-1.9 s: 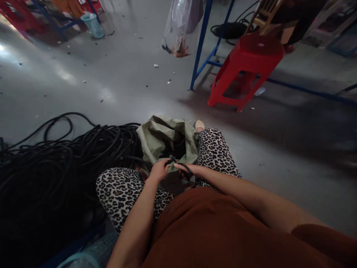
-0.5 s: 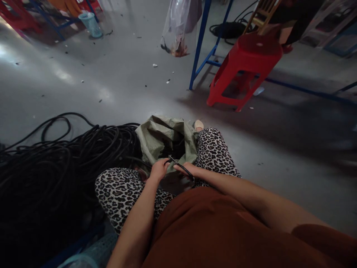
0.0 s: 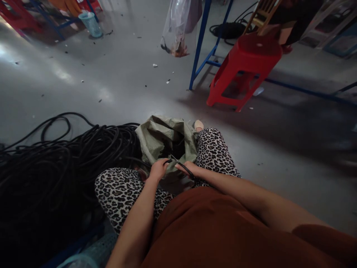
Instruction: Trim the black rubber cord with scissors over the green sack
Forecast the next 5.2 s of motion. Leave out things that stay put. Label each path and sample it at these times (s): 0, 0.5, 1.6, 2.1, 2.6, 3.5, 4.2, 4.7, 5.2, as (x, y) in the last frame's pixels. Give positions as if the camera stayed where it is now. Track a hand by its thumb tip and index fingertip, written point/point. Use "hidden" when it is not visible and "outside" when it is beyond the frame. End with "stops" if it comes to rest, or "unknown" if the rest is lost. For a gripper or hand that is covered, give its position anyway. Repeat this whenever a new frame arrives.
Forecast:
black-handled scissors: (180, 165) (181, 163) (182, 161) (182, 160) (182, 160) (183, 158) (182, 160) (196, 149) (211, 135)
black rubber cord: (167, 162) (166, 161) (159, 165) (163, 166) (172, 163) (171, 167) (172, 168) (168, 155) (173, 147)
left hand: (168, 164)/(169, 160) (168, 163)/(169, 159) (177, 167)/(179, 161) (186, 166)/(188, 160) (175, 164)/(176, 159) (174, 169)/(174, 165) (177, 170)/(177, 165) (161, 162)/(159, 158) (158, 162)/(157, 159)

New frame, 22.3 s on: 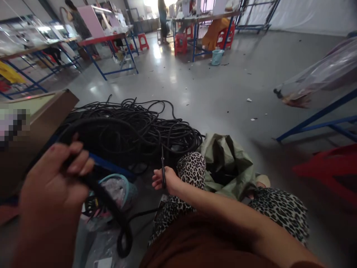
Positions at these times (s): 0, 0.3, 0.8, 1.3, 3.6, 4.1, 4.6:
black-handled scissors: (163, 171) (167, 175) (182, 151) (191, 145) (219, 192) (232, 177) (238, 178)
black rubber cord: hidden (144, 137) (167, 147) (157, 166) (177, 181) (175, 199) (171, 184)
right hand: (153, 169)/(157, 171) (158, 185)/(160, 185) (168, 155)/(169, 157) (180, 143)/(182, 147) (210, 187)/(213, 193) (226, 172)/(225, 172) (232, 172)/(232, 172)

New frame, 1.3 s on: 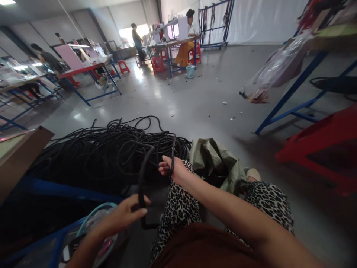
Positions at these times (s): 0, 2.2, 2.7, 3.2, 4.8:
black-handled scissors: (172, 158) (212, 198) (219, 180) (223, 180) hidden
black rubber cord: (141, 186) (168, 197) (167, 218) (160, 202) (188, 151)
left hand: (145, 210)/(148, 203) (140, 178)/(145, 173) (131, 188)/(136, 184) (106, 173)/(108, 173) (189, 157)/(187, 150)
right hand: (162, 158)/(164, 161) (203, 195)/(207, 201) (213, 176)/(212, 176) (217, 175)/(217, 175) unknown

